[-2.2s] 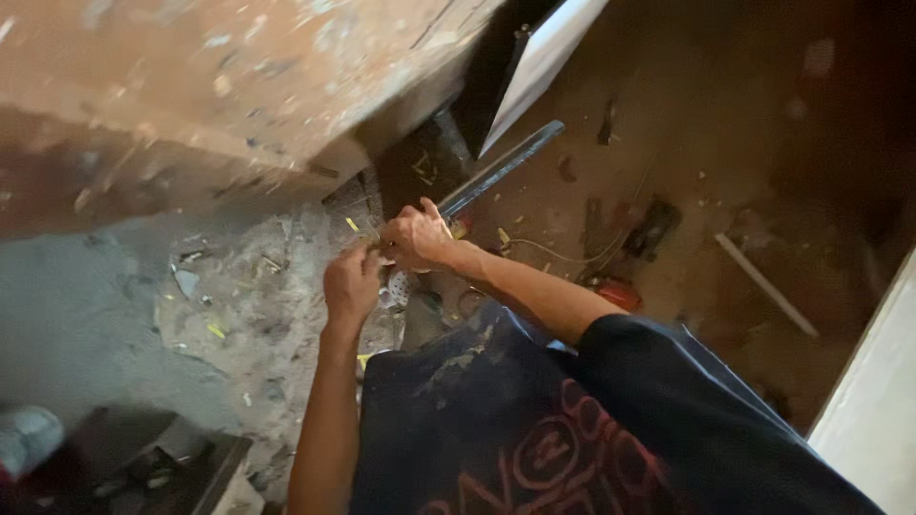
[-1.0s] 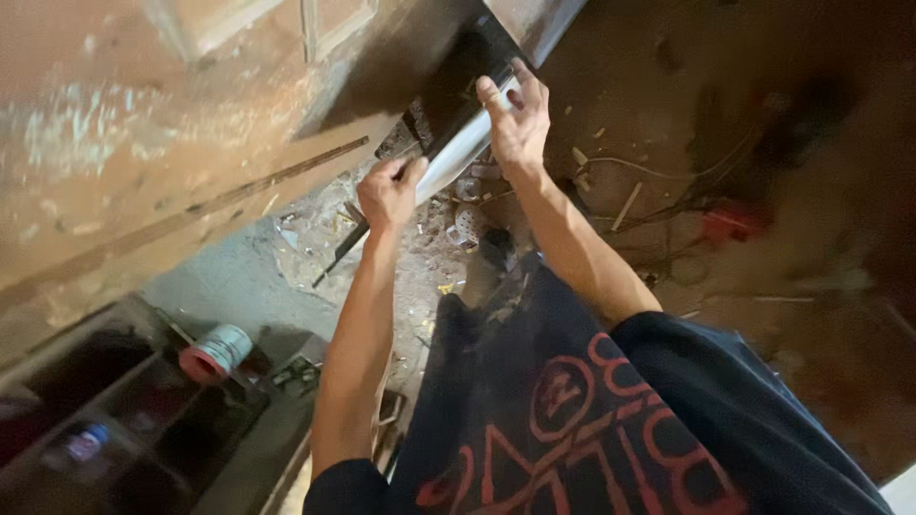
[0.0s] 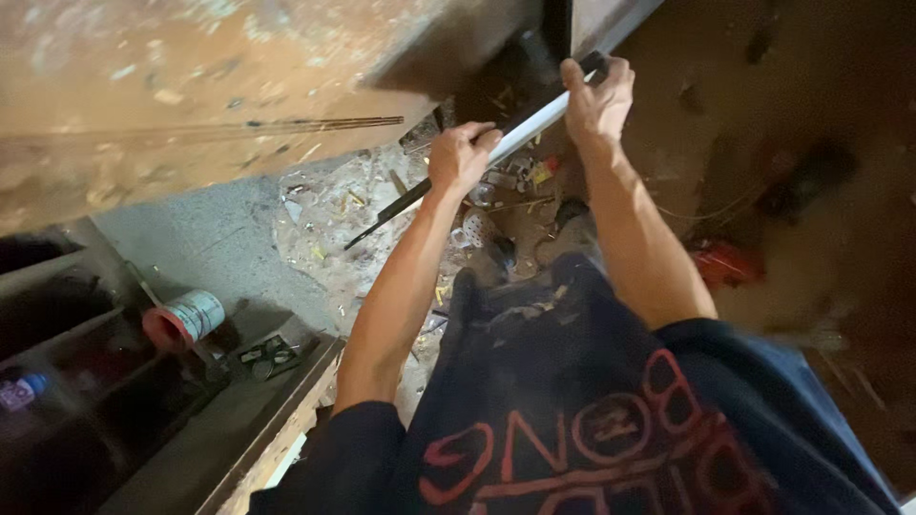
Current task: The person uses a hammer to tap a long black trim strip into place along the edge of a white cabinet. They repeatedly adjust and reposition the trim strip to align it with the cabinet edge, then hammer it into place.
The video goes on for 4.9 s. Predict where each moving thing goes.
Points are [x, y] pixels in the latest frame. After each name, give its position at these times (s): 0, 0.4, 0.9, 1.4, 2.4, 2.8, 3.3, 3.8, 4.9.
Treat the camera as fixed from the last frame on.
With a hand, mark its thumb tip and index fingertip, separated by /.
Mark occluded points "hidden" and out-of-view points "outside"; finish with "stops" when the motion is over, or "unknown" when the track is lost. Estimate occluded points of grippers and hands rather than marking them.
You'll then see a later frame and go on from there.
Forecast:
long black trim strip: [472, 150] [461, 136] [458, 149] [455, 125] [450, 124] [490, 107] [464, 140] [464, 128] [461, 118]
glossy white-brown cabinet panel: [524, 130] [470, 149] [464, 157] [405, 174] [412, 169] [421, 157] [463, 146] [512, 118] [468, 126]
left hand: [496, 136]/[491, 128] [444, 149]/[439, 141] [444, 161]/[442, 160] [389, 156]/[401, 163] [400, 169]/[402, 176] [403, 168]/[411, 168] [437, 157]/[428, 155] [456, 143]/[449, 133] [442, 126]/[431, 133]
right hand: [569, 68]/[604, 62] [489, 113]/[511, 90] [474, 130]/[492, 119] [402, 163]/[418, 143] [399, 159]/[410, 161] [431, 142]/[437, 140] [479, 125]/[495, 106] [588, 13]/[593, 10] [483, 85]/[495, 59]

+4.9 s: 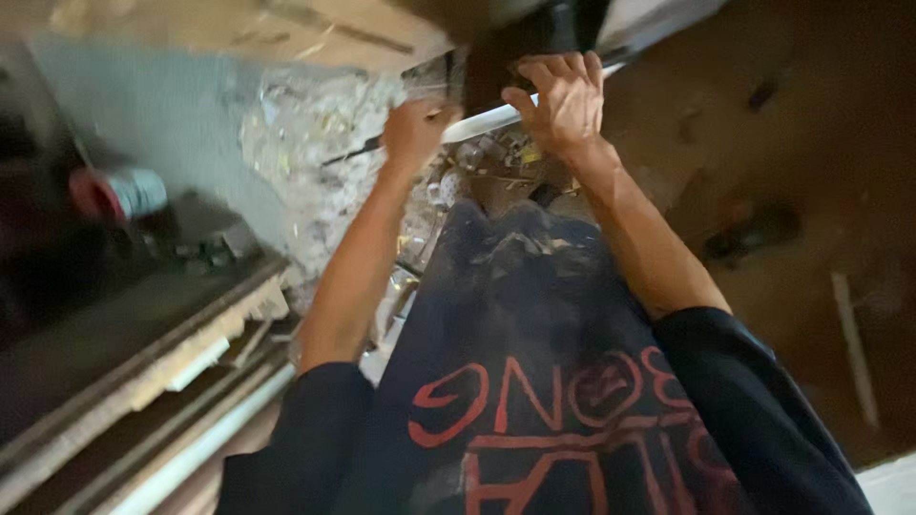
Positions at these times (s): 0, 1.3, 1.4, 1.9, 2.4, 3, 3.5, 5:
long black trim strip: [479, 113] [513, 93] [514, 93] [500, 93] [496, 83] [483, 100] [507, 97] [397, 16]
glossy white-brown cabinet panel: [484, 123] [446, 125] [445, 127] [432, 126] [442, 114] [485, 121] [515, 132] [398, 84]
left hand: [457, 114]/[444, 115] [416, 121]/[416, 111] [413, 115]/[416, 109] [398, 115]/[407, 110] [406, 116]/[393, 117] [441, 114]/[436, 105] [468, 117]/[459, 111] [395, 133]/[389, 124]
right hand: [512, 92]/[531, 69] [416, 111]/[426, 108] [414, 109]/[425, 107] [396, 120]/[412, 107] [411, 96]/[420, 89] [532, 82]/[568, 94] [550, 75]/[576, 91] [524, 237]/[532, 243]

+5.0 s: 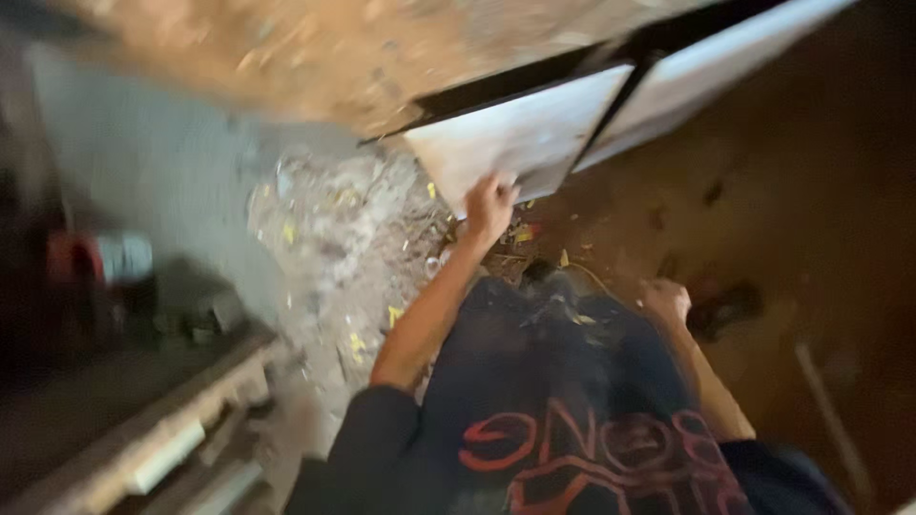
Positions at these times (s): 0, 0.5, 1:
glossy white-brown cabinet panel: [508, 147] [560, 196] [560, 196]
left hand: [514, 187]/[508, 178] [525, 237]/[531, 239] [641, 234]/[644, 239]
right hand: [637, 281]/[643, 287] [654, 261]/[648, 258] [768, 291]/[755, 294]

